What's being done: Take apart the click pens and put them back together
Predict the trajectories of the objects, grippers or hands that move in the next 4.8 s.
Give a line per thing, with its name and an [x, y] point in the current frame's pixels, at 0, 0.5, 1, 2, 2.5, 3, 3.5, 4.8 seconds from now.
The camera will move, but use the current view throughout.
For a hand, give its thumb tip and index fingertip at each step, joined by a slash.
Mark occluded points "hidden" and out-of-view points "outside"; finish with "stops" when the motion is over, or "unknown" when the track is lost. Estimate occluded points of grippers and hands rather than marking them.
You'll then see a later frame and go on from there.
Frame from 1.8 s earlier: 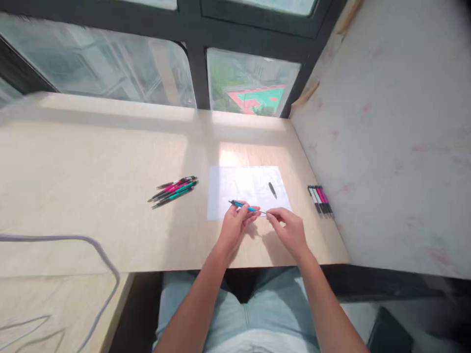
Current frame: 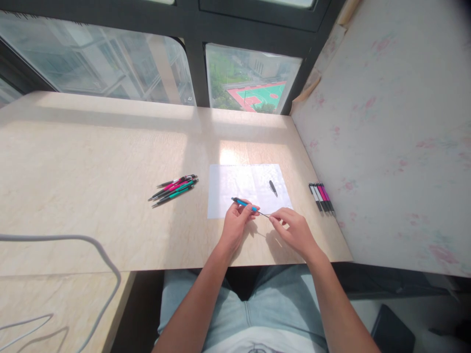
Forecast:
blue pen barrel: [245, 204] [236, 201] [237, 202] [241, 204] [242, 204] [246, 204] [252, 185] [254, 188]
thin ink refill: [266, 215] [274, 207] [265, 190] [265, 191] [262, 185] [267, 188] stops
left hand: [254, 204]/[251, 205] [241, 199]/[240, 201] [244, 200]/[243, 203] [248, 204]/[248, 206] [248, 206]/[248, 206] [252, 207]/[252, 209] [254, 190]/[250, 183] [254, 219]/[248, 230]
right hand: [272, 219]/[269, 223] [283, 219]/[282, 225] [271, 201]/[271, 204] [267, 205]/[265, 208] [264, 191]/[263, 195] [277, 214]/[273, 215] [278, 219]/[274, 219] [261, 217]/[268, 232]

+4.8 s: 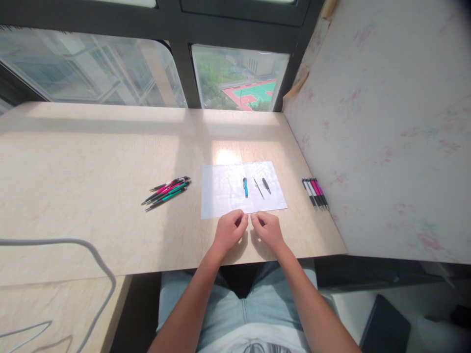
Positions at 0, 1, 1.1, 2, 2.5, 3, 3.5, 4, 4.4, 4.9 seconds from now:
blue pen barrel: [246, 187] [246, 187] [246, 187] [245, 179] [234, 195] stops
left hand: [246, 217]/[241, 229] [248, 217]/[241, 229] [247, 216]/[245, 225] [246, 184]/[246, 176] [234, 197]/[233, 194] stops
right hand: [253, 216]/[261, 230] [253, 216]/[258, 230] [253, 216]/[258, 230] [261, 211]/[264, 226] [262, 209]/[263, 222] [260, 187]/[258, 183] [258, 188]/[255, 188] [259, 190]/[255, 187] [256, 188]/[255, 189] [253, 200]/[253, 200]

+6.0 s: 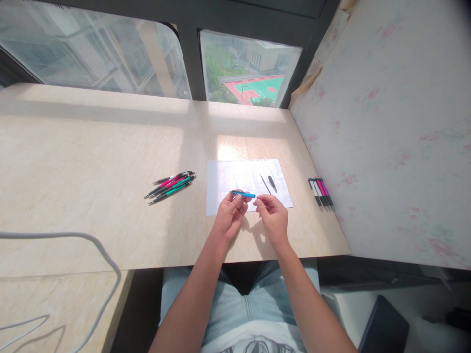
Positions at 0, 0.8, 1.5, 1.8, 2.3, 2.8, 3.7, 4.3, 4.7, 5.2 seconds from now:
thin ink refill: [266, 184] [261, 187] [260, 186] [257, 191] [265, 200] [272, 201] [266, 202] [265, 202] [265, 202] [259, 197]
right hand: [257, 201]/[256, 200] [271, 195]/[270, 197] [270, 195]/[265, 195] [268, 198]/[264, 199] [276, 205]/[274, 205] [285, 205]/[283, 207] [275, 205]/[274, 209] [273, 203]/[275, 210] [271, 201]/[273, 213] [264, 197]/[264, 200]

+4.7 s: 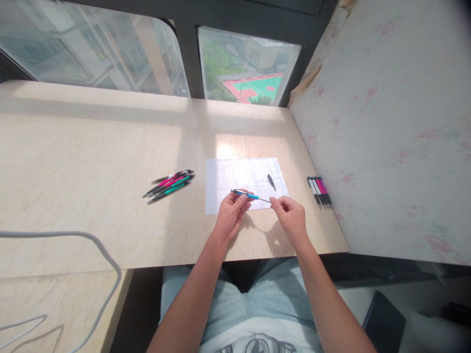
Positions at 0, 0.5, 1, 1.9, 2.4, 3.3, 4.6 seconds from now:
thin ink refill: [264, 200] [258, 195] [257, 194] [260, 196] stops
left hand: [247, 195]/[245, 192] [242, 193]/[241, 191] [241, 193]/[240, 191] [245, 196]/[243, 192] [238, 192]/[236, 190] stops
right hand: [271, 199]/[273, 211] [263, 195]/[263, 198] [260, 196]/[259, 195] [257, 195]/[255, 200] [273, 192]/[267, 185] [273, 185]/[267, 183] [280, 197]/[277, 195]

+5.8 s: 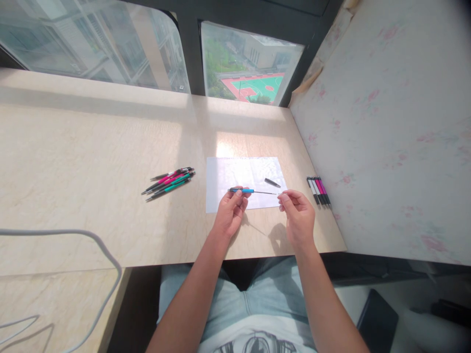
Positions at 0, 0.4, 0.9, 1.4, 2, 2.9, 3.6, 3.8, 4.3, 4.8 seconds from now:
blue pen barrel: [242, 190] [242, 190] [244, 191] [245, 192] [242, 191] [245, 193] [249, 195] [250, 195] stops
black pen grip and tip section: [273, 182] [273, 182] [273, 182] [273, 182] [271, 183] [290, 200] [270, 200] [271, 202] [275, 204] [274, 205]
left hand: [242, 192]/[240, 189] [243, 192]/[241, 190] [244, 193]/[244, 190] [245, 194]/[244, 190] [242, 192]/[241, 190] [245, 194]/[244, 191] [250, 196]/[248, 193] [251, 197]/[249, 193] [254, 199]/[252, 196] [254, 199]/[252, 196]
right hand: [281, 196]/[283, 193] [277, 196]/[278, 193] [267, 198]/[268, 196] [269, 196]/[269, 192] [279, 187]/[275, 185] [301, 203]/[300, 200] [278, 206]/[277, 202] [278, 207]/[278, 202] [283, 203]/[283, 221] [284, 204]/[281, 220]

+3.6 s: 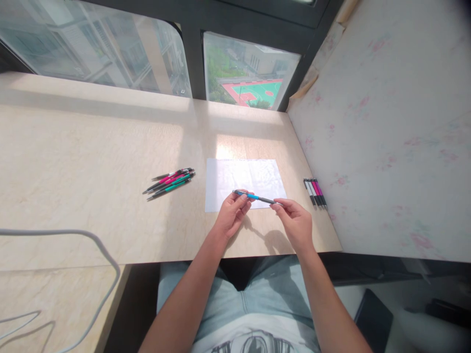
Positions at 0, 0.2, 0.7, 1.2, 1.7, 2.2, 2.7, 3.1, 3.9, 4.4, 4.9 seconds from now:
blue pen barrel: [247, 195] [248, 195] [250, 197] [250, 198] [248, 197] [249, 198] [249, 198] [250, 198] [249, 198] [255, 202] [283, 197]
black pen grip and tip section: [266, 200] [268, 201] [271, 203] [271, 205] [270, 203] [270, 205] [268, 205] [269, 205] [267, 208] [256, 223] [272, 218]
left hand: [247, 196]/[246, 193] [249, 196]/[247, 193] [252, 198]/[250, 195] [251, 199]/[250, 196] [251, 198]/[250, 195] [252, 198]/[250, 196] [252, 199]/[252, 196] [253, 200]/[252, 197] [253, 199]/[252, 197] [259, 205]/[255, 204] [252, 196]/[253, 200]
right hand: [274, 205]/[274, 202] [275, 206]/[274, 202] [279, 203]/[280, 221] [280, 203]/[278, 219] [278, 205]/[275, 213] [278, 205]/[277, 218] [276, 206]/[272, 211] [277, 205]/[275, 217] [276, 207]/[277, 228] [254, 215]/[255, 205] [279, 205]/[287, 184]

